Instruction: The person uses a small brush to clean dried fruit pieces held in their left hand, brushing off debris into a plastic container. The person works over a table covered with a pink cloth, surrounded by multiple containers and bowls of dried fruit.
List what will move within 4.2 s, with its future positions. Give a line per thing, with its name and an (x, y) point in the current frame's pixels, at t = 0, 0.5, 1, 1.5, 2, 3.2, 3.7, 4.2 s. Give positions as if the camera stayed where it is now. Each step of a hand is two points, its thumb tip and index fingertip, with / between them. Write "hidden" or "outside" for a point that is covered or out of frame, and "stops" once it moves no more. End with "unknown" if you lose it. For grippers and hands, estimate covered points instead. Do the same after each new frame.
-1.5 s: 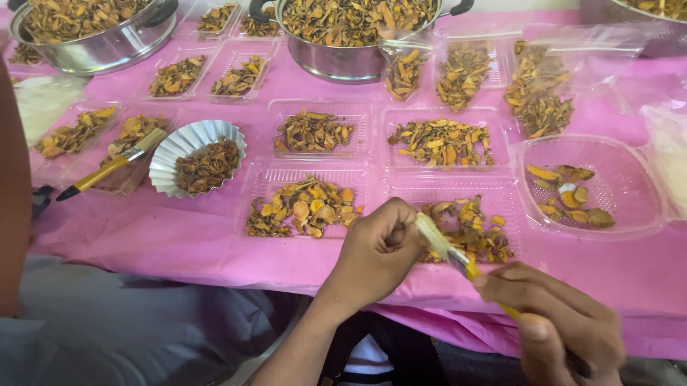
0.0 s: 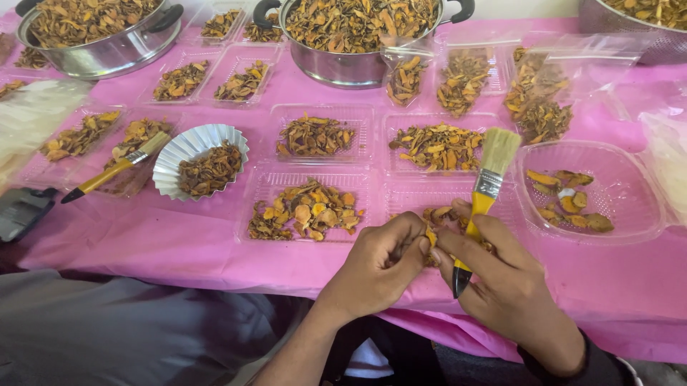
yellow-handled brush: (481, 206) (465, 214) (479, 208) (524, 251) (505, 290) (486, 302) (484, 291) (516, 295)
left hand: (428, 242)/(419, 258) (438, 260)/(421, 271) (430, 247)/(426, 254) (418, 245)/(404, 249) (418, 244)/(402, 247) (421, 249)/(408, 253) (428, 255)/(408, 255) (417, 255)/(408, 253)
right hand: (440, 254)/(437, 236) (452, 263)/(434, 255) (449, 243)/(449, 236) (552, 268)/(525, 253) (547, 352)/(520, 296) (539, 322)/(492, 307) (528, 326)/(488, 293) (560, 346)/(543, 293)

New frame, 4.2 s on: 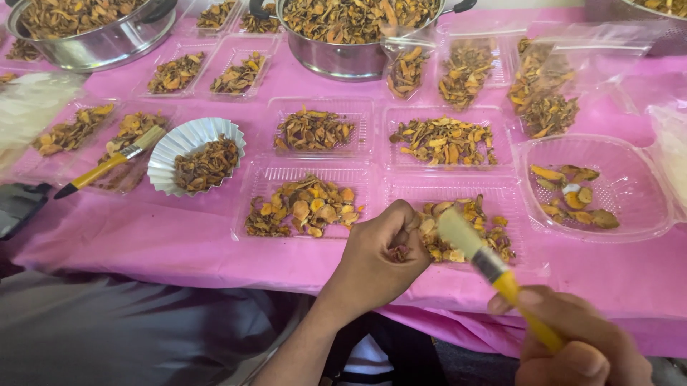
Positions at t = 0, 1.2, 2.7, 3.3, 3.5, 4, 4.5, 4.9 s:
yellow-handled brush: (513, 292) (506, 214) (475, 189) (460, 198) (462, 197) (502, 273) (477, 295) (488, 289)
dried yellow fruit slice: (427, 226) (444, 242) (434, 224) (427, 225) (421, 222) stops
left hand: (414, 250)/(404, 249) (433, 251)/(434, 256) (422, 227)/(426, 230) (420, 231)/(415, 240) (418, 233)/(404, 245) (408, 230)/(394, 243) (410, 232)/(395, 243) (419, 233)/(394, 245)
right hand: (557, 343)/(540, 289) (451, 250)/(452, 234) (439, 224)/(437, 223) (431, 223)/(428, 225) (429, 224)/(424, 220) (560, 337)/(532, 263) (526, 315)/(481, 310) (543, 316)/(496, 299)

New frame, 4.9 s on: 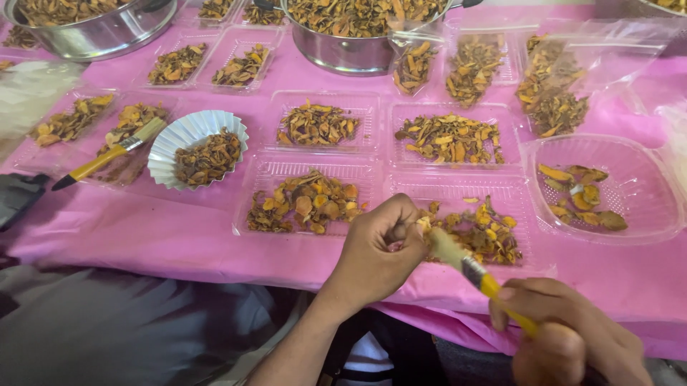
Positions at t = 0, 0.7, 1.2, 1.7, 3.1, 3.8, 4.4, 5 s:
yellow-handled brush: (496, 293) (488, 222) (486, 207) (464, 209) (482, 288) (521, 234) (669, 141) (527, 177)
dried yellow fruit slice: (423, 225) (429, 235) (445, 227) (447, 225) (428, 209) (447, 234) hidden hidden
left hand: (424, 233)/(398, 245) (424, 237)/(408, 254) (436, 233)/(431, 241) (436, 245)/(428, 254) (424, 228)/(412, 239) (430, 251)/(432, 255) (410, 217)/(419, 220) (421, 225)/(431, 229)
right hand: (554, 322)/(503, 302) (453, 252)/(447, 244) (477, 242)/(462, 226) (455, 234)/(445, 228) (497, 340)/(470, 302) (487, 270)/(483, 234) (631, 153)/(616, 159) (490, 228)/(487, 224)

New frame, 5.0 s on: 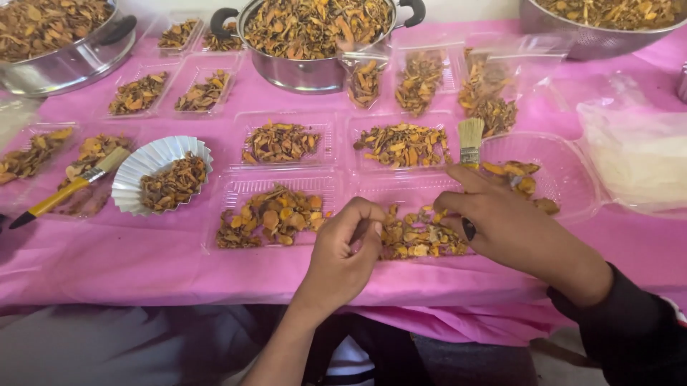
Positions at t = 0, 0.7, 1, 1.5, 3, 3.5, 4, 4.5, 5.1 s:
yellow-handled brush: (470, 175) (436, 190) (425, 196) (425, 204) (448, 270) (435, 279) (454, 229) (406, 217) (410, 209)
dried orange fruit slice: hidden (402, 225) (395, 227) (382, 222) (378, 218) (378, 216) (379, 221) (381, 232) (395, 226)
left hand: (377, 226)/(386, 229) (393, 231)/(398, 225) (387, 230)/(390, 233) (376, 239)/(362, 243) (375, 234)/(360, 241) (376, 230)/(360, 241) (374, 232)/(357, 244) (375, 239)/(368, 251) (390, 241)/(389, 246)
right hand: (444, 224)/(441, 221) (407, 234)/(410, 227) (400, 235)/(404, 233) (404, 217)/(396, 220) (466, 286)/(447, 278) (443, 299)/(430, 283) (449, 259)/(430, 241) (390, 244)/(385, 230) (402, 232)/(393, 225)

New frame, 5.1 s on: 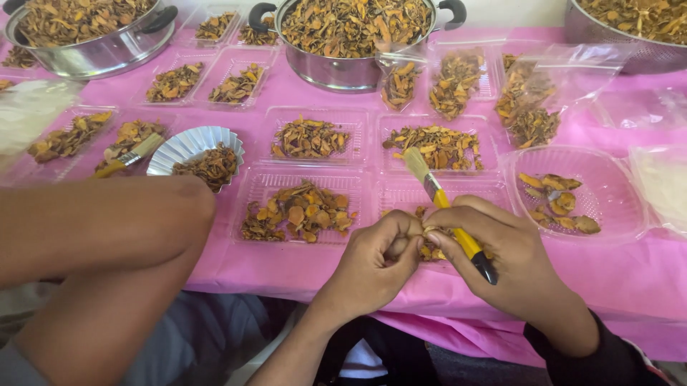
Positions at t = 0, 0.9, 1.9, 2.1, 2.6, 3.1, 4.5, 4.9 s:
yellow-handled brush: (447, 212) (458, 265) (479, 204) (468, 198) (581, 165) (426, 177) (491, 252) (483, 278)
dried orange fruit slice: (427, 228) (402, 216) (417, 227) (423, 229) hidden hidden hidden hidden
left hand: (420, 243)/(419, 248) (404, 222)/(405, 233) (411, 239)/(417, 240) (415, 238)/(417, 239) (387, 222)/(393, 209) (390, 222)/(398, 220) (407, 230)/(400, 243) (407, 233)/(400, 246)
right hand: (435, 235)/(427, 227) (468, 289)/(449, 277) (431, 246)/(435, 214) (429, 243)/(430, 226) (566, 192)/(546, 187) (414, 229)/(407, 230) (539, 286)/(494, 229) (526, 316)/(479, 276)

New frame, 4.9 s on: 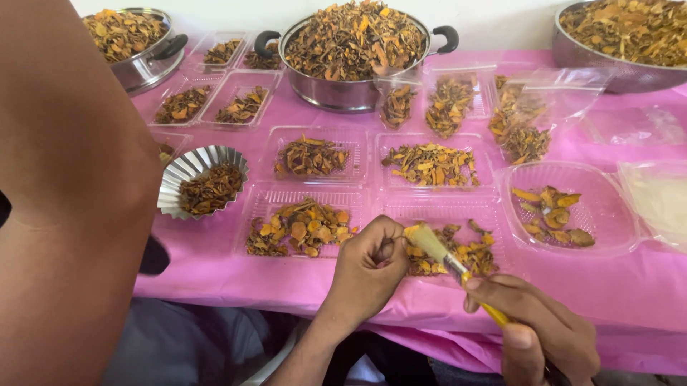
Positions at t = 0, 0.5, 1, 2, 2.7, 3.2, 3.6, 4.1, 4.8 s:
yellow-handled brush: (476, 288) (474, 268) (430, 220) (448, 252) (460, 288) (479, 289) (482, 296) (490, 305) (446, 245)
dried pale yellow-orange fruit slice: (411, 231) hidden hidden (413, 240) (402, 236) (406, 236) (408, 235) (410, 238) (417, 249)
left hand: (405, 246)/(398, 259) (404, 240)/(405, 249) (396, 240)/(400, 250) (407, 250)/(411, 255) (402, 254)/(396, 260) (405, 252)/(396, 259) (407, 250)/(401, 258) (408, 253)/(404, 260) (414, 265)/(409, 269)
right hand: (515, 325)/(472, 287) (484, 288)/(460, 275) (417, 259)/(418, 259) (422, 252)/(418, 246) (496, 302)/(462, 293) (520, 327)/(487, 298) (493, 307)/(465, 316) (526, 365)/(504, 315) (427, 262)/(421, 249)

